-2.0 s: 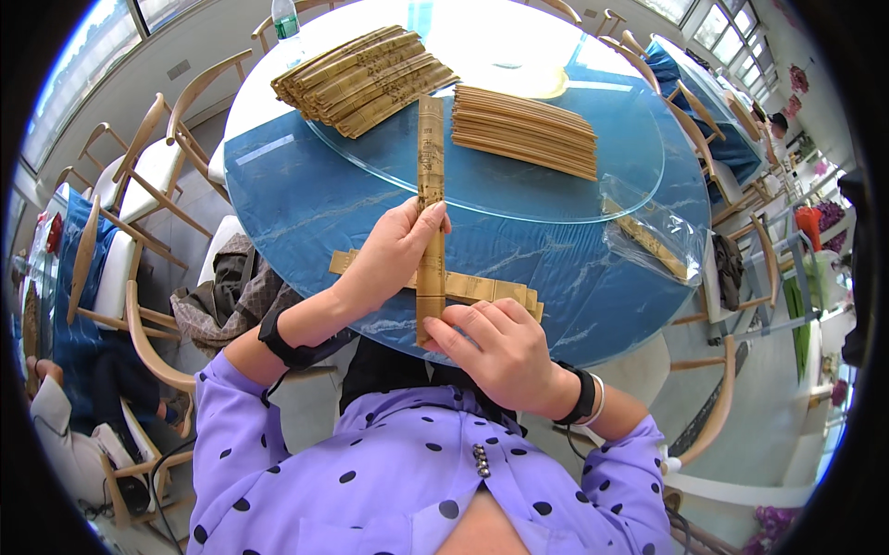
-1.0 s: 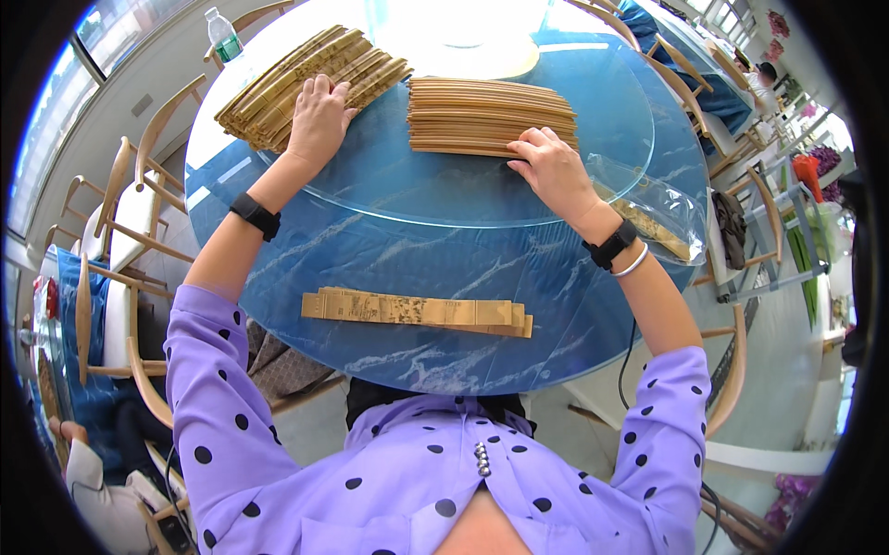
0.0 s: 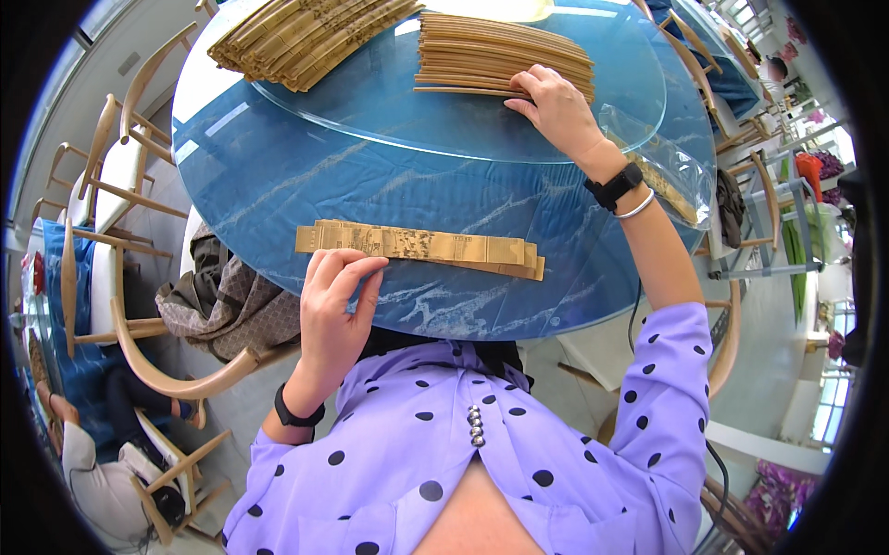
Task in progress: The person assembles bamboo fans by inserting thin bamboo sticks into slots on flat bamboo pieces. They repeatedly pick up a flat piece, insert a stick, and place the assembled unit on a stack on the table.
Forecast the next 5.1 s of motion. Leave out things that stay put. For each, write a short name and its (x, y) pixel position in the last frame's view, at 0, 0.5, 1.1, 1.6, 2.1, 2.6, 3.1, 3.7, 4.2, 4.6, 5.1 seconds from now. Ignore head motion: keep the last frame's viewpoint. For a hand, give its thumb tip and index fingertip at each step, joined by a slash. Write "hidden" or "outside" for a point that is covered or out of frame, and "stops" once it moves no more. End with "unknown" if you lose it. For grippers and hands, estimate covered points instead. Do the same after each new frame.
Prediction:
pair of bamboo chopsticks: (503, 93) (503, 110) (508, 120) (514, 125) (536, 137) (548, 232) (553, 237) (541, 247) (540, 250) (533, 248) (534, 241)
left hand: (378, 275)/(380, 264) (437, 267)/(440, 249) (447, 244)/(449, 224) (460, 249)/(462, 228) (456, 261)/(463, 229) (449, 255)/(462, 221) (466, 269)/(475, 229) (482, 277)/(492, 239) (482, 285)/(494, 247) (483, 279)/(493, 246) (478, 274)/(483, 242)
right hand: (506, 100)/(518, 85) (506, 113)/(517, 102) (502, 118)/(513, 109) (509, 127)/(517, 117) (537, 146)/(547, 135) (520, 242)/(519, 234) (521, 253)/(515, 248) (511, 264)/(506, 253) (509, 270)/(503, 264) (499, 264)/(499, 260) (494, 258)/(510, 260)

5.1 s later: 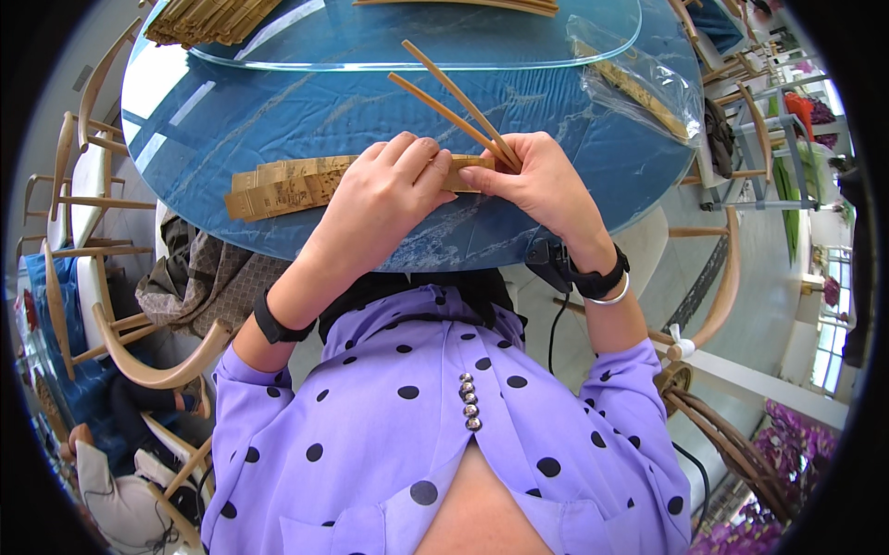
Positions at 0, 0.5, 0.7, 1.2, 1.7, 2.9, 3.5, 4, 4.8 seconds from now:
pair of bamboo chopsticks: (503, 153) (497, 150) (526, 137) (506, 166) (509, 196) (505, 229) (490, 235) (481, 225) (489, 219)
gold printed paper sleeve: hidden hidden hidden (351, 157) (353, 193) (339, 235) (333, 206) (331, 202) (336, 211)
small stack of gold paper sleeves: (356, 180) (378, 173) stops
left hand: (442, 196)/(443, 158) (436, 187)/(444, 149) (435, 174)/(439, 134) (452, 214)/(444, 138) (462, 266)/(439, 187) (435, 273)/(416, 245) (411, 234)/(413, 214) (414, 225)/(416, 212) (425, 261)/(415, 234)
right hand: (458, 175)/(479, 179) (456, 164)/(475, 164) (473, 143)/(491, 141) (467, 186)/(459, 190) (473, 231)/(462, 228) (468, 271)/(451, 255) (456, 267)/(447, 260) (443, 261)/(434, 244) (457, 255)/(451, 243)

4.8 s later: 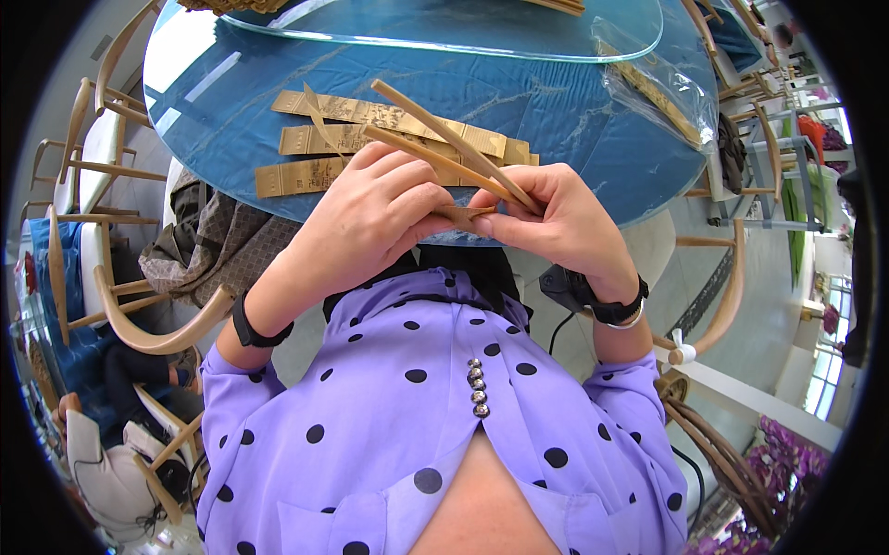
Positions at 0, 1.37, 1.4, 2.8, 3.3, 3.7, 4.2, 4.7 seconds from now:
pair of bamboo chopsticks: (511, 194) (486, 232) (486, 231) (552, 195) (549, 200) (548, 201) (544, 201) (535, 202)
gold printed paper sleeve: (361, 173) (343, 190) (342, 189) (327, 195) (320, 185) (322, 180) (328, 185) (336, 182)
left hand: (445, 231)/(437, 203) (447, 205)/(444, 187) (446, 205)/(445, 187) (416, 198)/(403, 165) (419, 197)/(408, 170) (420, 203)/(410, 178) (446, 200)/(420, 164) (448, 194)/(429, 164)
right hand: (478, 226)/(472, 215) (491, 205)/(487, 179) (492, 205)/(489, 179) (537, 195)/(562, 197) (535, 203)/(552, 204) (532, 206)/(547, 202) (532, 201)/(545, 204) (522, 203)/(548, 223)

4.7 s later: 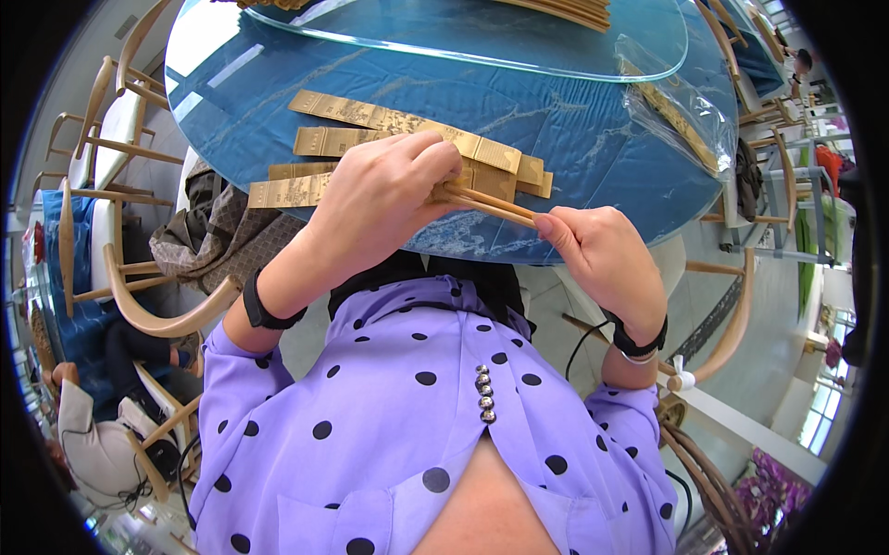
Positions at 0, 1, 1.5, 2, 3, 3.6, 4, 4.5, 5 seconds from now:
pair of bamboo chopsticks: (545, 222) (551, 216) (543, 203) (503, 185) (465, 203) (463, 209) (467, 203) (475, 209) (428, 167)
gold printed paper sleeve: (347, 187) (350, 168) (351, 173) (368, 100) (312, 131) (302, 141) (312, 138) (330, 135) (251, 109)
left hand: (459, 207)/(441, 176) (446, 151)/(450, 143) (435, 149)/(443, 141) (450, 112)/(456, 88) (380, 167)/(392, 185) (342, 143)/(403, 154) (375, 155)/(398, 174) (373, 154)/(392, 166) (286, 116)/(324, 138)
right hand: (531, 223)/(557, 243) (517, 219)/(559, 230) (499, 206)/(534, 204) (482, 182)/(476, 113) (435, 200)/(411, 161) (428, 214)/(400, 168) (430, 199)/(432, 173) (421, 193)/(434, 167) (516, 231)/(516, 205)

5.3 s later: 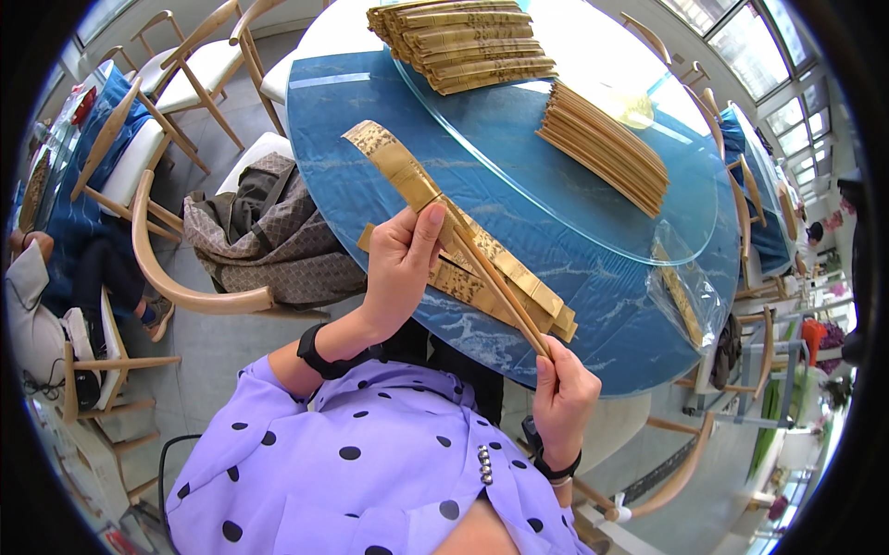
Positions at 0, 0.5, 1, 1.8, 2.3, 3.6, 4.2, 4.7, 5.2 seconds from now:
pair of bamboo chopsticks: (500, 286) (500, 287) (498, 291) (493, 295) (471, 280) (453, 242) (450, 224) hidden hidden
gold printed paper sleeve: (410, 178) (413, 174) (424, 170) (441, 200) (419, 187) (445, 204) (449, 207) (464, 203) (461, 195)
left hand: (438, 205)/(447, 242) (427, 201)/(448, 223) (441, 206)/(459, 224) (450, 233)/(455, 262) (431, 193)/(454, 215) (449, 202)/(464, 228) (456, 212)/(466, 246) (457, 225)/(454, 251) (453, 220)/(454, 255)
right hand: (537, 353)/(544, 335) (529, 353)/(538, 329) (516, 354)/(527, 329) (504, 346)/(516, 321) (495, 350)/(503, 357) (474, 340)/(486, 329) (466, 331)/(477, 323) (437, 332)/(438, 310) (433, 328)/(435, 306)

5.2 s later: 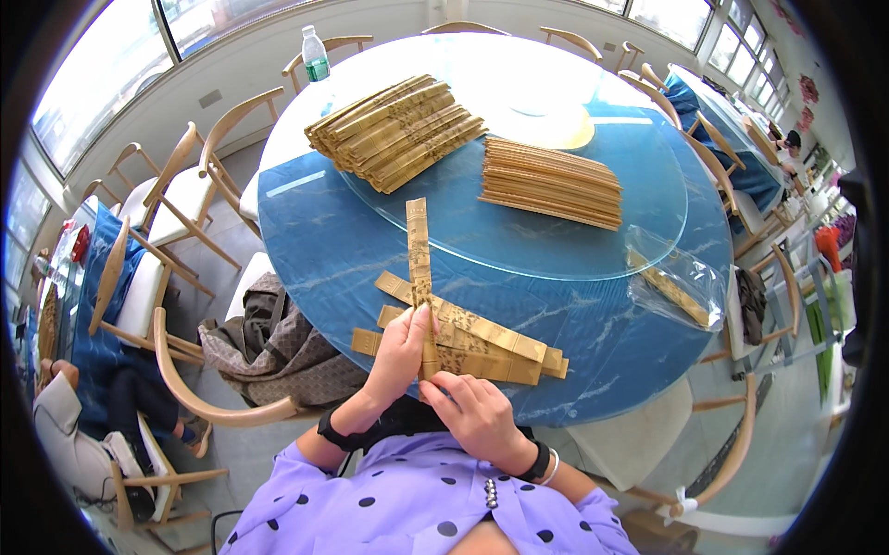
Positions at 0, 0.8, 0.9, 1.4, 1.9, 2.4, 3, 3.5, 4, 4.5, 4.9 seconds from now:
gold printed paper sleeve: (421, 284) (371, 108) (354, 93) (376, 97) (389, 99) (368, 108) hidden hidden hidden hidden hidden
gold printed paper sleeve: (447, 358) (447, 358) (447, 358) (447, 358) (447, 358) (447, 358) (447, 358) (447, 358) (446, 346) (441, 339) (443, 337)
pair of bamboo chopsticks: hidden hidden hidden hidden (549, 211) (546, 214) (549, 226) (552, 232) (560, 223) (575, 345) (546, 371)
left hand: (424, 306)/(435, 333) (344, 143)/(342, 142) (327, 113)/(327, 109) (358, 103)/(352, 99) (371, 115)/(367, 103) (454, 387)/(463, 363) (467, 348)/(474, 330) (491, 383)/(510, 354) (477, 363)/(488, 351) (464, 356)/(483, 334) (476, 374)/(499, 334)
right hand: (431, 401)/(426, 383) (488, 397)/(498, 384) (519, 385)/(529, 378) (586, 300)/(593, 302) (554, 223)/(558, 212) (543, 218)/(549, 207) (542, 226)/(553, 219) (537, 225)/(541, 216) (547, 217)/(552, 210) (562, 336)/(566, 338) (523, 366)/(521, 368)

